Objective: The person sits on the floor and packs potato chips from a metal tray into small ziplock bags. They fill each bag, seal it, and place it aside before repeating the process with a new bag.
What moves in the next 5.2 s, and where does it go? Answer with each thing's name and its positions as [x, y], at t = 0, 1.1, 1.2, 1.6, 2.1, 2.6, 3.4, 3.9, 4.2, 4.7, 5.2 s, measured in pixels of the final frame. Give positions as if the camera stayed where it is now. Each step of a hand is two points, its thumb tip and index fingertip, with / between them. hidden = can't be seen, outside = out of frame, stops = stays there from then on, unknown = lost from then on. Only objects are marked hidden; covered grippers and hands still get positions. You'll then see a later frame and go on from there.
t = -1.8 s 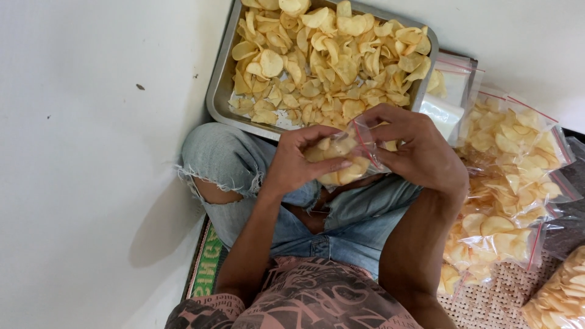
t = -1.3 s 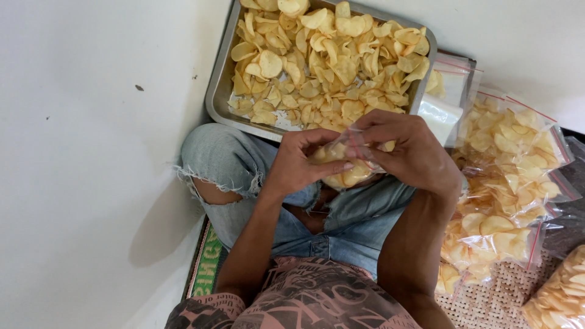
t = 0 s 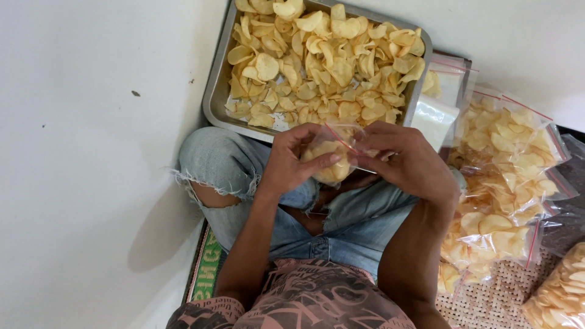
small ziplock bag of chips: [332, 155] [325, 169] [326, 166] [334, 161] [339, 159] [320, 154] stops
round potato chip: hidden hidden hidden hidden hidden hidden [350, 109] [349, 108] [351, 120] [344, 144] [333, 147]
left hand: [342, 157]/[336, 134] [340, 172]/[341, 148] [336, 165]/[336, 141] [338, 148]/[310, 143] [338, 157]/[324, 171] [331, 167]/[320, 179] [325, 146]/[324, 168] [323, 152]/[326, 168] [325, 151]/[327, 165] [329, 156]/[331, 169] [336, 156]/[336, 170]
right hand: [350, 163]/[347, 147] [352, 170]/[365, 167] [349, 167]/[354, 161] [347, 148]/[347, 142] [345, 153]/[360, 144] [339, 139]/[353, 147] [357, 105]/[370, 108] [349, 116]/[363, 109] [360, 120]/[369, 120] [357, 147]/[361, 150] [343, 147]/[341, 152]

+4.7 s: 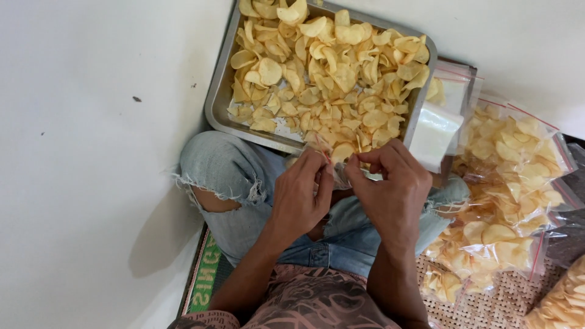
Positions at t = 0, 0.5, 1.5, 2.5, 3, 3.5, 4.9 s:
small ziplock bag of chips: [318, 163] [319, 163] [322, 166] [330, 166] [333, 164] stops
round potato chip: [344, 153] [332, 156] hidden hidden hidden hidden hidden
oval potato chip: hidden hidden hidden [376, 116] [373, 140] [339, 162] hidden
right hand: [356, 156]/[360, 159] [343, 156]/[340, 161] [333, 160]/[332, 164] [382, 128]/[381, 119] [375, 148]/[381, 152] [346, 170]/[348, 170] [382, 119]/[395, 113]

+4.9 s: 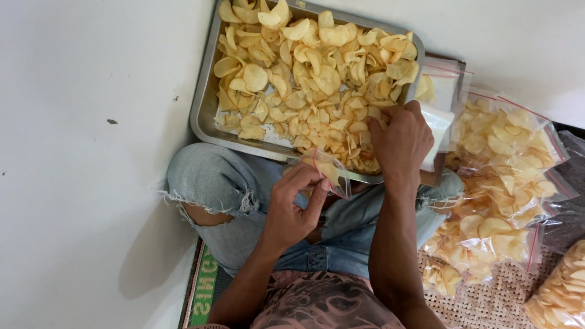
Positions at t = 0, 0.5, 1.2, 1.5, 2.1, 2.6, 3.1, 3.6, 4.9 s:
curved pale potato chip: hidden hidden [345, 129] [347, 124] [335, 169] [321, 168] [317, 167] hidden hidden
left hand: [327, 178]/[327, 192] [328, 179]/[328, 193] [325, 179]/[325, 193] [325, 179]/[323, 195] [319, 177]/[321, 186] [318, 179]/[322, 193] [318, 179]/[321, 191] [318, 179]/[320, 191] [330, 185]/[315, 148]
right hand: [372, 122]/[385, 115] [368, 127]/[379, 118] [355, 136]/[360, 132] [360, 132]/[362, 128] [347, 176]/[351, 174] [331, 181]/[332, 181] [332, 180]/[332, 173] [338, 183]/[329, 175] [350, 182]/[342, 178]

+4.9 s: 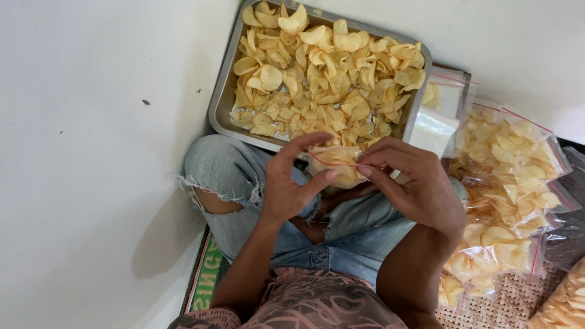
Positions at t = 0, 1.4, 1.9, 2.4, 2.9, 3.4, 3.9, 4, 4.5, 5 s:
small ziplock bag of chips: [335, 167] [342, 177] [343, 175] [338, 173] [340, 177] [348, 180] [353, 181] [356, 181] [364, 186] [368, 183]
left hand: [339, 170]/[327, 136] [346, 170]/[344, 157] [342, 164]/[340, 153] [333, 160]/[332, 150] [334, 162]/[332, 152] [351, 165]/[349, 154] [365, 169]/[362, 156] [363, 169]/[362, 157] [372, 173]/[375, 163] [379, 171]/[380, 162]
right hand: [358, 168]/[351, 164] [366, 172]/[366, 171] [381, 161]/[383, 155] [385, 162]/[385, 159] [386, 169]/[384, 163] [383, 166]/[376, 170] [373, 164]/[372, 166] [377, 166]/[375, 166] [377, 169]/[377, 166] [381, 170]/[382, 170]

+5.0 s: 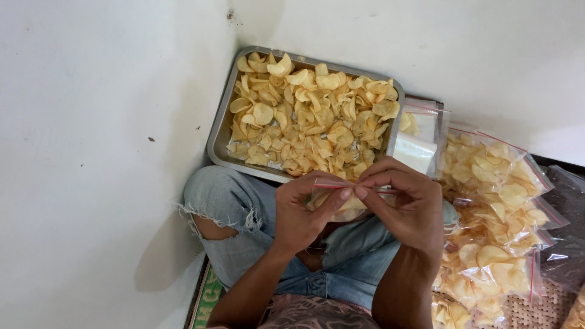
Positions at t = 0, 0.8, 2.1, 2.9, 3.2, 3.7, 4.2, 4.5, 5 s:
small ziplock bag of chips: [343, 201] [339, 207] [345, 199] [355, 192] [351, 196] [343, 203] [341, 207] [343, 206] [350, 207]
left hand: [350, 189]/[350, 182] [342, 194]/[344, 189] [335, 188]/[351, 184] [346, 183]/[359, 181] [344, 181]/[346, 180] [349, 186]/[345, 185] [342, 184]/[341, 183] [350, 184]/[347, 183] [345, 183]/[342, 185]
right hand: [353, 189]/[354, 189] [353, 193]/[353, 193] [356, 194]/[360, 191] [357, 191]/[360, 187] [357, 189]/[362, 187] [359, 189]/[361, 190] [364, 185]/[366, 185] [351, 189]/[356, 184] [362, 186]/[364, 188]

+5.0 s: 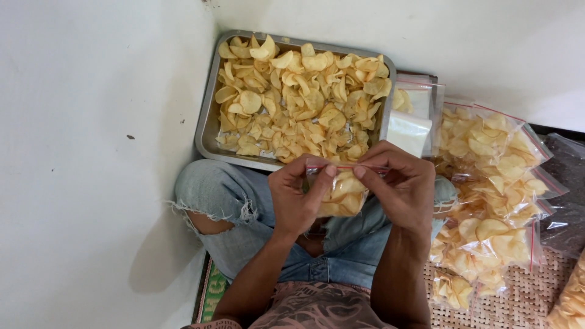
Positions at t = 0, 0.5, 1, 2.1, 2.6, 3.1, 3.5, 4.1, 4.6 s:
small ziplock bag of chips: [340, 191] [349, 195] [389, 202] [541, 158] [499, 129] [518, 127] stops
empty clear ziplock bag: [408, 136] [408, 136] [408, 136] [408, 136] [408, 136] [408, 136] [408, 136] [437, 156] [406, 168]
left hand: [336, 166]/[333, 169] [328, 158]/[338, 169] [358, 166]/[369, 180] [459, 214]/[464, 223] [421, 223]/[422, 225] [427, 215]/[431, 213] [430, 184]/[433, 178] [443, 182]/[429, 143] [427, 158]/[427, 166]
right hand: [353, 168]/[356, 170] [376, 164]/[376, 168] [434, 173]/[436, 179] [536, 171]/[537, 176] [525, 128]/[526, 140] [473, 136]/[494, 130] [429, 135]/[433, 136] [463, 174]/[464, 176] [438, 155]/[438, 147]

